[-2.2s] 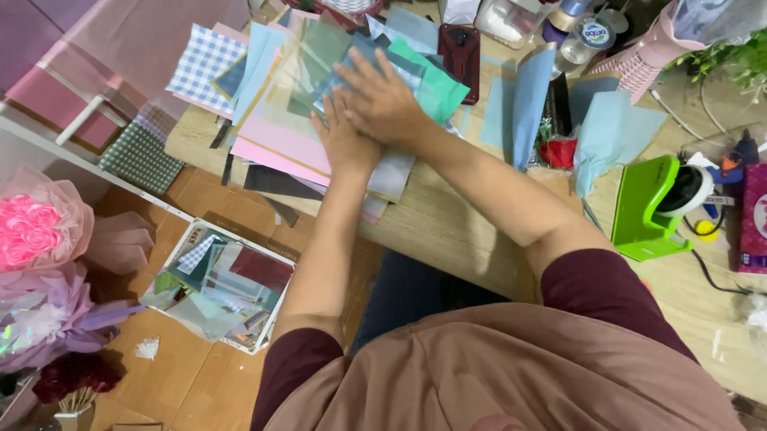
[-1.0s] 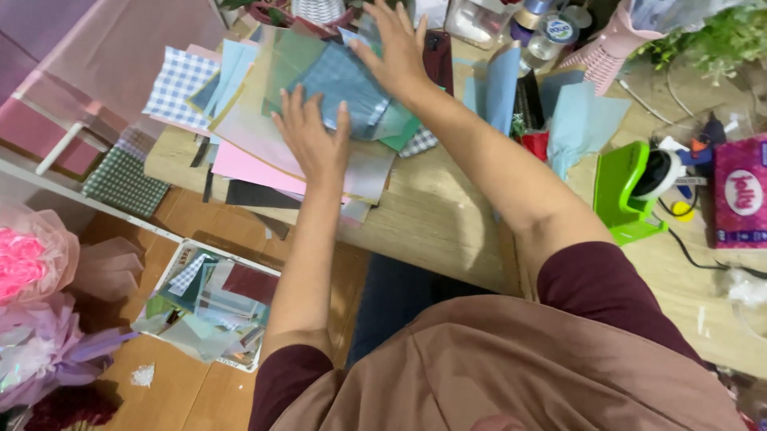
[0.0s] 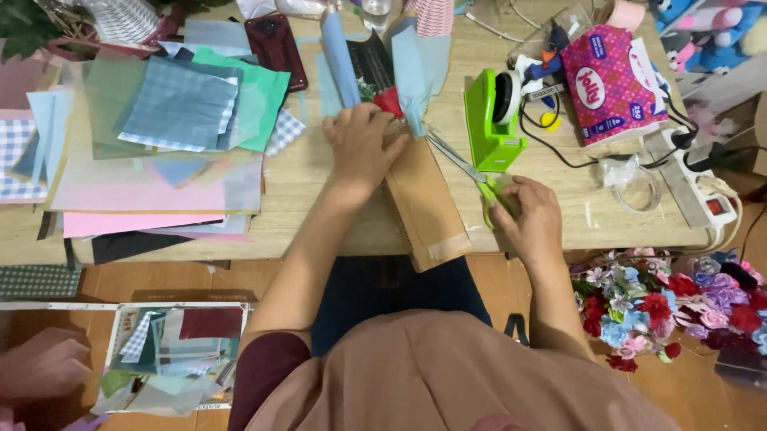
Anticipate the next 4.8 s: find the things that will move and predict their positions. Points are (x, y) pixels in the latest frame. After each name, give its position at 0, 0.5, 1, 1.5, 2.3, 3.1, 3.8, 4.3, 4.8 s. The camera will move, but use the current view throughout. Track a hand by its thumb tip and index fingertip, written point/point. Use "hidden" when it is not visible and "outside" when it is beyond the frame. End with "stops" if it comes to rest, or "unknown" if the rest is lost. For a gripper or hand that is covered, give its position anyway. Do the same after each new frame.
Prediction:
green-handled scissors: (478, 178) (487, 185) (532, 223) (492, 215) (481, 202) (476, 199) (464, 199) stops
blue-wrapped rose bouquet on cardboard base: (401, 146) (411, 144) (415, 161) (419, 172) (416, 175) (412, 171) stops
left hand: (404, 138)/(391, 119) (413, 128)/(403, 119) (420, 152)/(413, 139) (421, 172)/(418, 145) (418, 180)/(410, 136) (418, 178)/(401, 138) (419, 179)/(401, 134) (417, 184)/(381, 116) (416, 183)/(371, 111)
right hand: (492, 203)/(504, 194) (498, 222)/(511, 205) (558, 265)/(557, 249) (511, 264)/(527, 243) (503, 244)/(509, 224) (500, 238)/(505, 220) (489, 242)/(501, 220) (492, 242)/(502, 225) (487, 237)/(499, 217)

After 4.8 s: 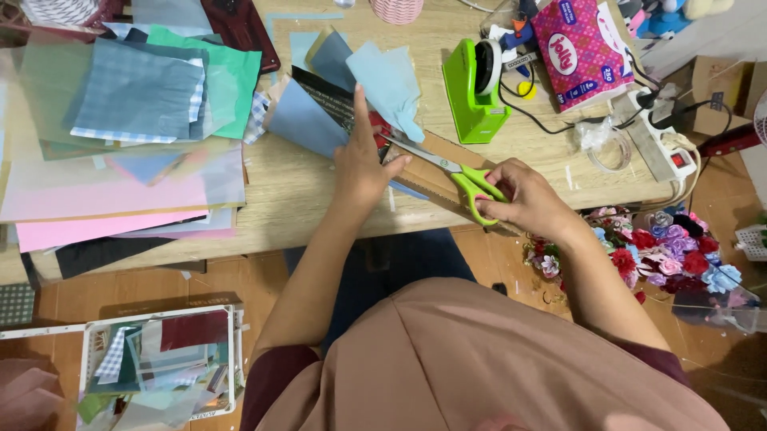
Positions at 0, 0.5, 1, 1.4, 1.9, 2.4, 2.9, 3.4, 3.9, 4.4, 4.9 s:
green-handled scissors: (457, 169) (450, 164) (438, 159) (438, 157) (428, 154) (425, 150) (455, 149) (545, 158) (533, 135) (545, 124) (531, 132)
light blue folded paper piece: (388, 84) (388, 84) (388, 84) (388, 84) (388, 84) (388, 84) (394, 98) (482, 117) (493, 133) (521, 108) (421, 54)
left hand: (408, 160)/(357, 87) (407, 157)/(342, 86) (406, 161)/(341, 92) (407, 162)/(341, 92) (408, 161)/(342, 92) (408, 159)/(341, 91) (408, 160)/(349, 91) (411, 147)/(395, 118) (489, 152)/(474, 98) (498, 108)/(502, 105) (402, 35)/(417, 30)
right hand: (481, 209)/(491, 187) (477, 202)/(485, 183) (462, 196)/(472, 177) (461, 195)/(472, 174) (455, 193)/(465, 171) (450, 188)/(461, 167) (488, 182)/(485, 171) (577, 191)/(566, 181) (565, 171)/(539, 154) (550, 156)/(561, 151) (541, 156)/(550, 150)

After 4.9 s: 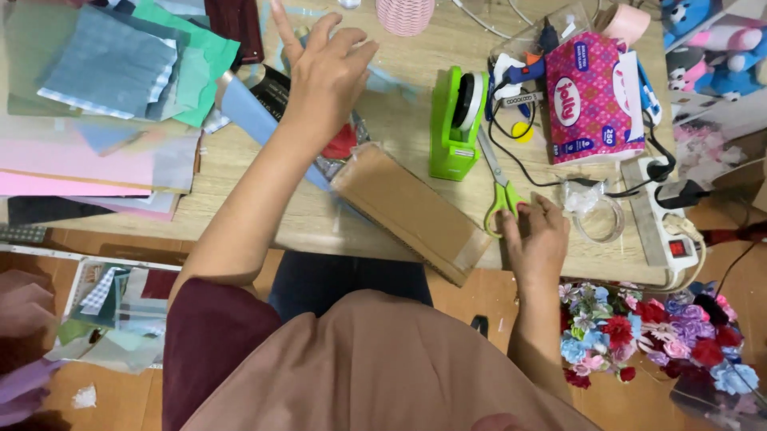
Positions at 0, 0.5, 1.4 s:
green-handled scissors: (501, 183) (480, 185) (480, 185)
light blue folded paper piece: (381, 79) (353, 91) (353, 91)
left hand: (359, 56)/(372, 53) (357, 199)/(356, 187) (351, 194)/(351, 193)
right hand: (504, 212)/(519, 206) (372, 167)/(374, 134) (381, 123)/(378, 123)

